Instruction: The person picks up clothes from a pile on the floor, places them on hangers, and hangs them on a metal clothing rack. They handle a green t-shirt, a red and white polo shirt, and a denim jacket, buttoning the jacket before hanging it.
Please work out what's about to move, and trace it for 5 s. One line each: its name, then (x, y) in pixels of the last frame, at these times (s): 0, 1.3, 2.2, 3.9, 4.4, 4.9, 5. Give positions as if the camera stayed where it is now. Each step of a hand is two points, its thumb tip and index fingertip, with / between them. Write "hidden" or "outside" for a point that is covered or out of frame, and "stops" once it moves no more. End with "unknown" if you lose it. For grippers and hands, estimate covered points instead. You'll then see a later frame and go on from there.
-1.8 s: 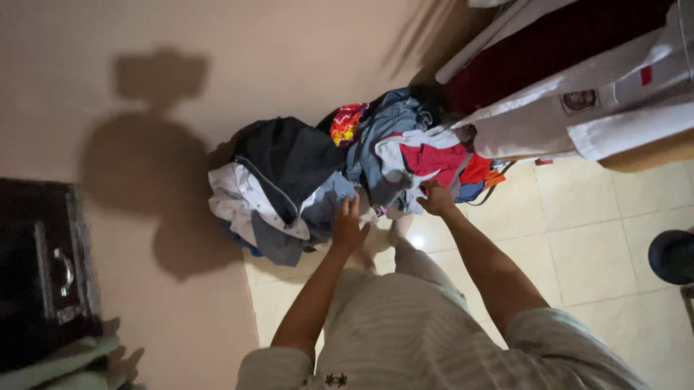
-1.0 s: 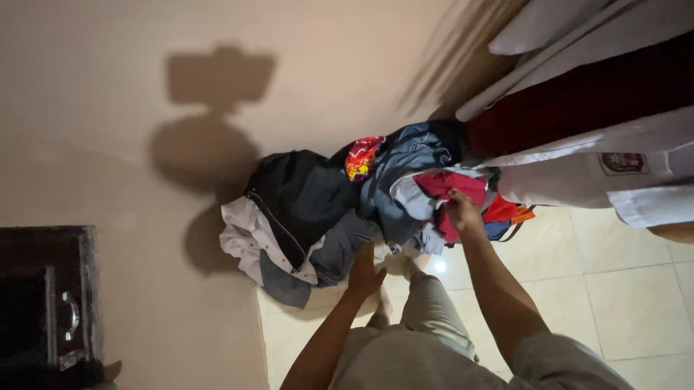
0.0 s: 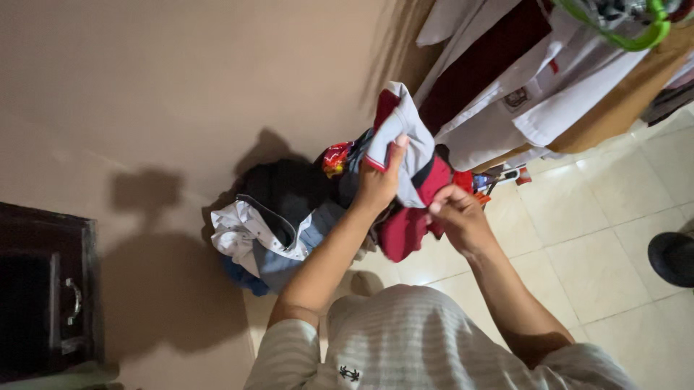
red and white polo shirt: (410, 179) (620, 281) (558, 265) (431, 189) (424, 185) (436, 177) (442, 178)
left hand: (405, 140)/(404, 124) (533, 245)/(537, 214) (489, 254)/(512, 221) (423, 114)/(443, 114) (406, 110)/(428, 110) (441, 86)/(456, 91) (464, 75)/(473, 81)
right hand: (437, 206)/(439, 199) outside outside outside unknown

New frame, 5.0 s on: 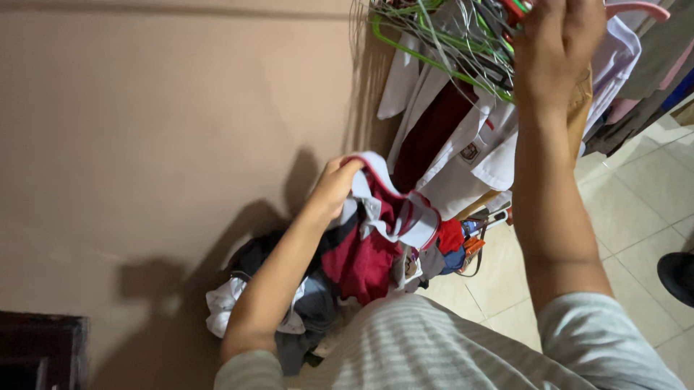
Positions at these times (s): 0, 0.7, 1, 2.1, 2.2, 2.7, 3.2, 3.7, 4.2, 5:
red and white polo shirt: (369, 241) (401, 286) (410, 299) outside outside outside outside outside outside hidden
thin wire hanger: hidden (504, 217) (444, 256) (634, 365) (650, 371) outside outside outside hidden hidden
left hand: (363, 159)/(373, 162) (424, 191)/(432, 189) (421, 201)/(428, 202) (598, 342)/(591, 337) (619, 366)/(620, 359) outside outside outside outside unknown
right hand: outside/(541, 11) (501, 223)/(488, 225) (507, 256)/(502, 267) (628, 387)/outside outside outside outside outside unknown

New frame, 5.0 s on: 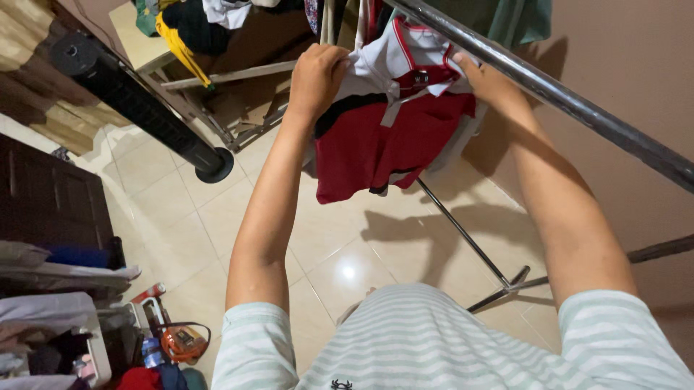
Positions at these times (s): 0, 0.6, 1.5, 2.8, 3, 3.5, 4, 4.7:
red and white polo shirt: (390, 125) (388, 141) (398, 140) (395, 129) (395, 135) (399, 136) (392, 135) (391, 128)
thin wire hanger: (408, 60) (387, 57) (396, 69) (394, 56) (392, 60) (391, 60) (394, 47) (392, 56)
left hand: (347, 61)/(347, 55) (324, 93)/(324, 89) (312, 140)/(314, 132) (368, 106)/(385, 78) (362, 100)/(366, 78) (367, 92)/(372, 89) (394, 96)/(397, 84) (329, 80)/(321, 56)
right hand: (460, 57)/(463, 56) (441, 59)/(446, 51) (475, 47)/(472, 44) (423, 83)/(416, 72) (427, 90)/(416, 76) (421, 85)/(421, 85) (409, 80)/(405, 79) (456, 59)/(453, 18)

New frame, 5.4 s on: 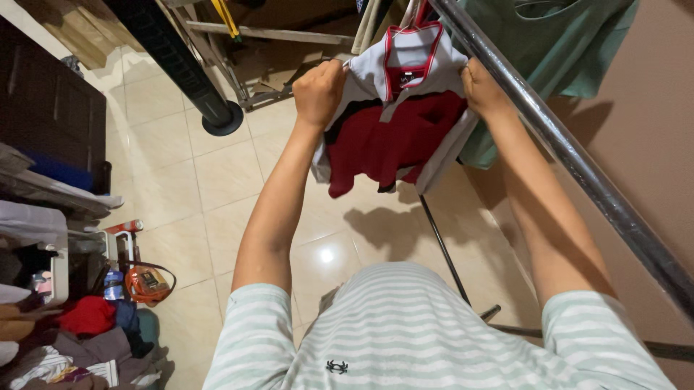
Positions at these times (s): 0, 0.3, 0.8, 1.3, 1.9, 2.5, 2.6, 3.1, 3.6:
red and white polo shirt: (390, 117) (391, 129) (390, 130) (389, 132) (386, 126) (381, 111) (389, 102) (424, 123) (487, 165)
thin wire hanger: (410, 52) (413, 54) (411, 56) (410, 64) (408, 54) (410, 44) (422, 31) (487, 76) (548, 132)
left hand: (348, 67)/(337, 74) (345, 80)/(335, 68) (298, 127)/(296, 127) (291, 159)/(279, 161) (309, 284)/(294, 282) (313, 275)/(303, 280) (310, 283)/(299, 291) (326, 256)/(319, 260) (353, 238)/(347, 236)
right hand: (465, 69)/(466, 73) (471, 74)/(486, 62) (496, 94)/(497, 89) (490, 106)/(492, 101) (478, 80)/(496, 53) (446, 32)/(458, 17) (453, 14)/(463, 2) (492, 51)/(493, 63) (552, 123)/(547, 133)

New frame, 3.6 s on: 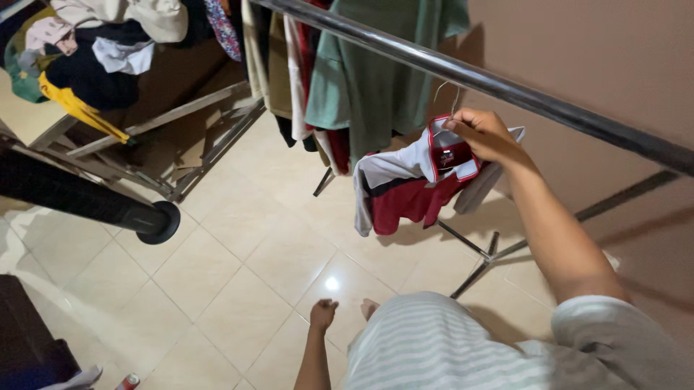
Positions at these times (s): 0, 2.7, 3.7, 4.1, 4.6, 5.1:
red and white polo shirt: (418, 184) outside (597, 18) (591, 53) stops
left hand: (342, 296)/(335, 295) (376, 223)/(363, 219) (338, 210)/(327, 202) (343, 207)/(333, 200) (358, 204)/(357, 198) (396, 202)/(398, 204)
right hand: (449, 125)/(450, 132) outside (659, 200)/(667, 216) (624, 231)/(640, 236) (512, 289)/(503, 298) (393, 292)/(397, 291)

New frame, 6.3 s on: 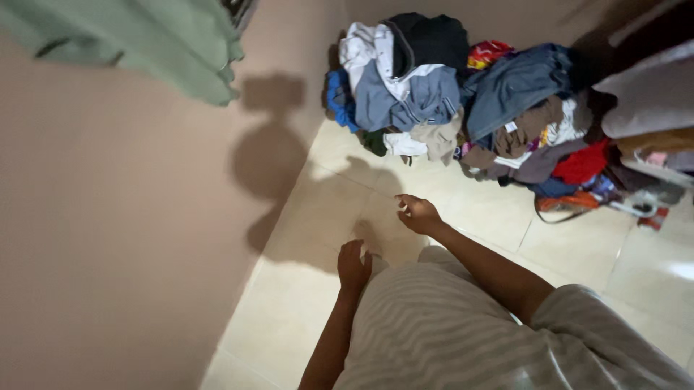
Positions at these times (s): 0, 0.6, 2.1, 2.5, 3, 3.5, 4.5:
blue denim jacket: (518, 89) (518, 89) (488, 44) (493, 3) (496, 3) outside (649, 97)
left hand: (367, 252)/(362, 241) (370, 164)/(362, 138) (472, 70)/(468, 44) (490, 27)/(476, 16) (490, 15)/(488, 18) (533, 21)/outside (520, 23)/(528, 15)
right hand: (400, 214)/(398, 198) (432, 176)/(434, 164) (500, 54)/(494, 55) (496, 26)/(493, 20) (493, 51)/(487, 48) (515, 44)/(540, 15) outside

